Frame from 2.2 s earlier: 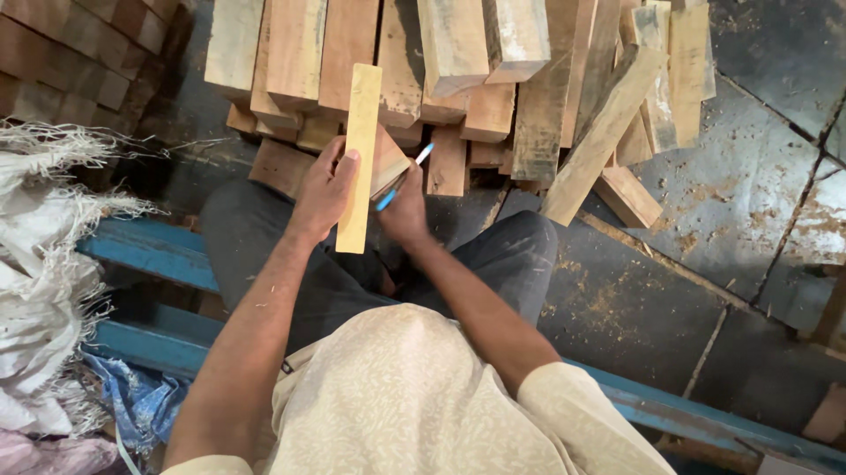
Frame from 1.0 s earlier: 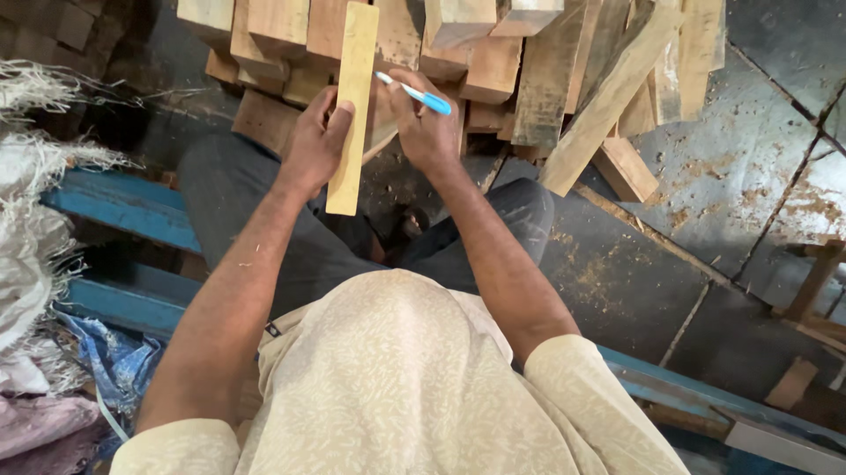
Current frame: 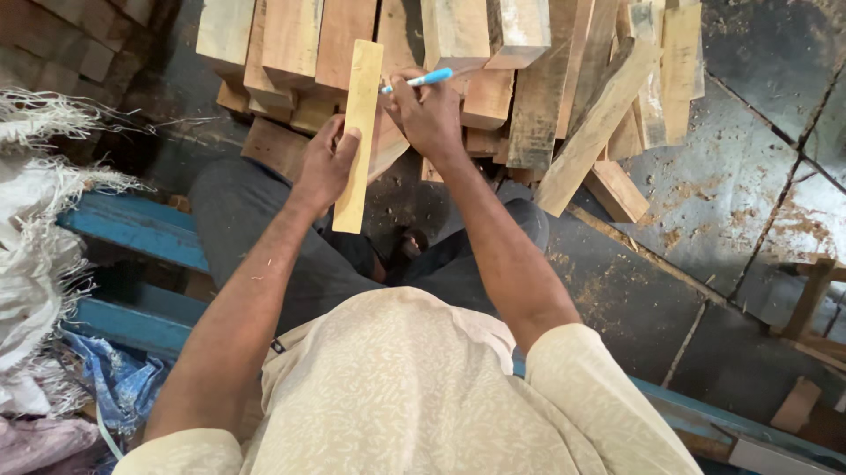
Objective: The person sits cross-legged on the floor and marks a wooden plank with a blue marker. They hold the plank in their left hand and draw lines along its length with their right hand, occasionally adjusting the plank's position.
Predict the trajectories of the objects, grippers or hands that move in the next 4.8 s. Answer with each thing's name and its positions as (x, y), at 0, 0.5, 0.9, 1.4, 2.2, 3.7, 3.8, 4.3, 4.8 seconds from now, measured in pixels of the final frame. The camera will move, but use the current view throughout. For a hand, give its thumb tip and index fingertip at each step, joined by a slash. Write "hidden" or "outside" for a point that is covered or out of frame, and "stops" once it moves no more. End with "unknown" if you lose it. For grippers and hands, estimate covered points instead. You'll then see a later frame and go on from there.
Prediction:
yellow wooden plank: (358, 136) (313, 130) (282, 159) (361, 139) (360, 137) (296, 133) (280, 138) (208, 187) (196, 169)
blue and white marker pen: (419, 80) (425, 122) (400, 148) (409, 161) (426, 121) (423, 187) (419, 179) (393, 43) outside
reddish square wooden block: (386, 142) (386, 142) (362, 148) (391, 142) (381, 142) (381, 142) (381, 142) (362, 100) outside
left hand: (356, 132)/(357, 123) (304, 124)/(318, 117) (270, 155)/(285, 145) (357, 135)/(366, 128) (360, 132)/(365, 124) (285, 131)/(301, 125) (270, 137)/(285, 127) (189, 182)/(210, 167) (169, 167)/(193, 157)
right hand: (396, 81)/(393, 88) (407, 164)/(410, 98) (359, 183)/(396, 126) (365, 177)/(411, 144) (404, 114)/(401, 102) (385, 201)/(423, 167) (376, 200)/(422, 162) (330, 74)/(413, 12) outside

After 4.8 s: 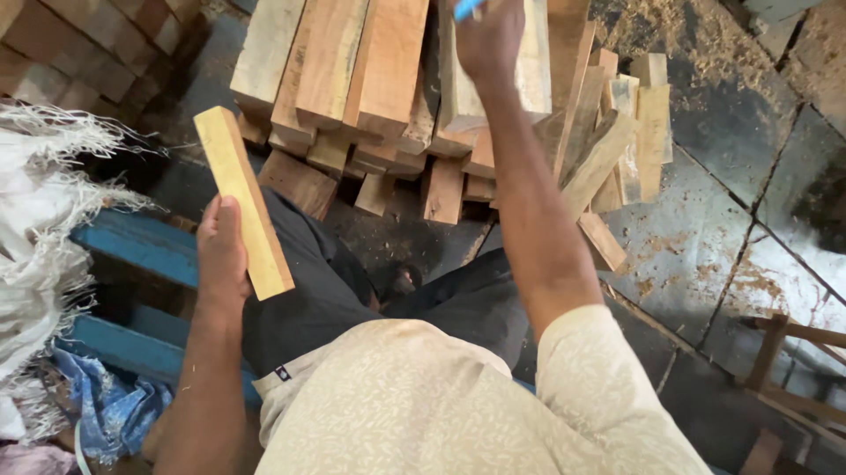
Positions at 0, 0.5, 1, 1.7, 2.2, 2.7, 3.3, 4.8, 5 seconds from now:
yellow wooden plank: (245, 203) (191, 193) (202, 202) (231, 209) (225, 213) (233, 217) (234, 181) (400, 190) (397, 188)
blue and white marker pen: (467, 7) (383, 116) (426, 76) (379, 33) (397, 43) (348, 134) (483, 146) (444, 206) (442, 208)
reddish square wooden block: (393, 63) (393, 63) (420, 35) (411, 16) (411, 16) (411, 16) hidden hidden hidden
pale square wooden block with dark stains: hidden hidden hidden hidden (374, 72) (365, 55) (417, 188) (415, 203) (410, 201)
left hand: (224, 199)/(242, 193) (167, 192)/(187, 180) (181, 201)/(198, 188) (213, 204)/(231, 194) (209, 210)/(231, 204) (213, 213)/(233, 204) (218, 190)/(244, 184) (397, 190)/(401, 188) (395, 186)/(398, 184)
right hand: (456, 15)/(481, 16) (389, 129)/(377, 107) (426, 93)/(422, 69) (334, 73)/(360, 6) (428, 100)/(383, 72) (395, 149)/(348, 138) (413, 171)/(463, 112) (386, 223)/(429, 193) (402, 238)/(440, 186)

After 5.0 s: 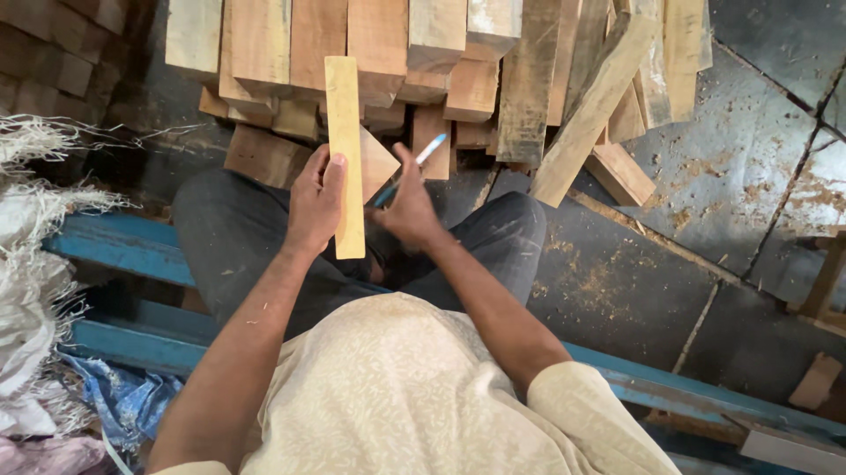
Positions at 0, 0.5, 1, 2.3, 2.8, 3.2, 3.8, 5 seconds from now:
yellow wooden plank: (345, 157) (343, 154) (351, 153) (338, 153) (341, 153) (340, 155) (341, 159) (318, 191)
blue and white marker pen: (411, 169) (428, 144) (413, 151) (392, 152) (394, 155) (392, 152) (396, 111) outside
left hand: (340, 156)/(348, 151) (340, 155)/(349, 152) (346, 153)/(354, 147) (337, 153)/(343, 148) (337, 153)/(342, 145) (337, 152)/(341, 147) (338, 158)/(339, 151) (313, 194)/(311, 172)
right hand: (371, 208)/(405, 144) (423, 138)/(405, 117) (395, 142)/(392, 130) (375, 149)/(373, 132) (375, 149)/(374, 134) (374, 147)/(372, 133) (372, 122)/(372, 130) outside

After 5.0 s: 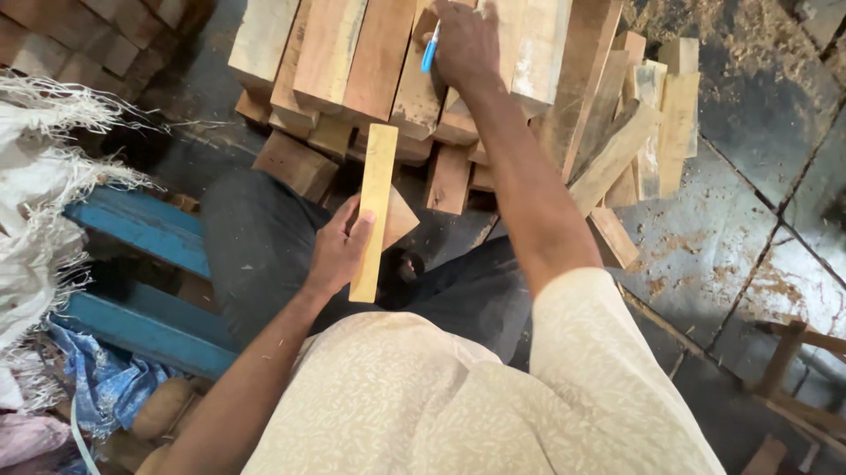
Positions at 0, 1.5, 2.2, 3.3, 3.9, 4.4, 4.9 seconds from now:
yellow wooden plank: (373, 212) (398, 169) (396, 168) (399, 162) (353, 156) (224, 195) (245, 155)
blue and white marker pen: (431, 47) (433, 197) (472, 173) (454, 159) (387, 277) (349, 171) (429, 232)
pale square wooden block with dark stains: (398, 218) (420, 180) (411, 179) (411, 179) (411, 179) (415, 184) (445, 168)
left hand: (370, 215)/(367, 195) (392, 169)/(397, 163) (395, 165)/(399, 162) (400, 161)/(399, 156) (346, 152)/(355, 152) (212, 192)/(232, 186) (231, 157)/(254, 150)
right hand: (429, 45)/(434, 17) (392, 200)/(438, 174) (454, 161)/(449, 148) (433, 150)/(432, 139) (385, 280)/(373, 268) (375, 208)/(368, 187) (395, 223)/(439, 181)

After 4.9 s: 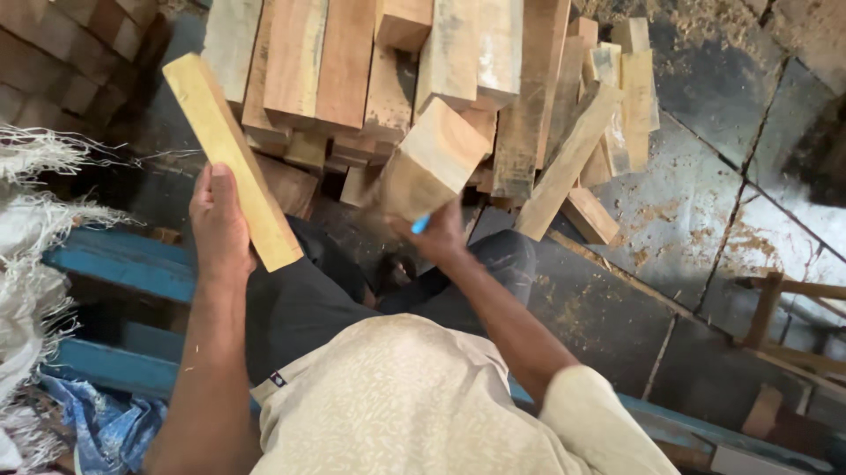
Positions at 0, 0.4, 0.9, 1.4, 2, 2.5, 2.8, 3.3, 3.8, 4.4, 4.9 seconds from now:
yellow wooden plank: (233, 162) (303, 172) (378, 157) (372, 156) (374, 157) (377, 152) (376, 157) (370, 158) (297, 169) (370, 160) (367, 157)
blue and white marker pen: (422, 223) (399, 194) (413, 193) (451, 180) (433, 154) (431, 147) (430, 146) (442, 227) (409, 154) (409, 182) (441, 149)
pale square wooden block with dark stains: (431, 158) (382, 173) (398, 170) (396, 171) (396, 171) (396, 171) (396, 171) (396, 171) (378, 169) (396, 167) (403, 168)
left hand: (219, 164)/(240, 156) (296, 174)/(308, 164) (374, 157)/(379, 150) (371, 153)/(377, 153) (374, 153)/(379, 150) (375, 153)/(375, 144) (376, 154)/(374, 146) (363, 154)/(365, 151) (290, 166)/(303, 161) (367, 158)/(377, 158) (367, 155)/(370, 153)
right hand: (387, 218)/(426, 172) (357, 202)/(408, 172) (379, 203)/(416, 169) (432, 171)/(432, 151) (417, 145)/(411, 136) (411, 142)/(408, 132) (411, 141)/(406, 132) (416, 225)/(412, 216) (384, 198)/(397, 134) (377, 196)/(414, 158) (422, 148)/(418, 132)

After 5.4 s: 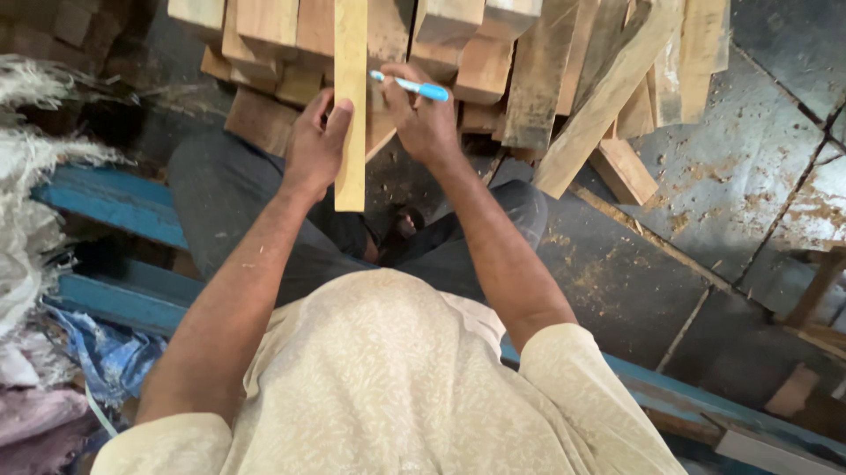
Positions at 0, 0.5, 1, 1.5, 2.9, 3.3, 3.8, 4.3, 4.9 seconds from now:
yellow wooden plank: (350, 102) (351, 106) (354, 106) (343, 106) (211, 142) (182, 148) (183, 147) (162, 135) (302, 125)
blue and white marker pen: (411, 86) (408, 90) (432, 154) (424, 197) outside outside (293, 58) (360, 86) (434, 118)
pale yellowish square wooden block: hidden hidden hidden hidden hidden outside outside (306, 66) (369, 123)
left hand: (348, 102)/(354, 98) (350, 104)/(352, 98) (350, 105)/(351, 98) (332, 108)/(341, 104) (195, 139)/(218, 131) (163, 146)/(193, 140) (165, 147)/(189, 135) (153, 143)/(180, 133) (291, 129)/(307, 117)
right hand: (387, 84)/(385, 74) (386, 91)/(382, 84) (403, 151)/(400, 147) (404, 189)/(407, 178) outside outside (359, 49)/(302, 60) (330, 55)/outside (344, 153)/(403, 116)

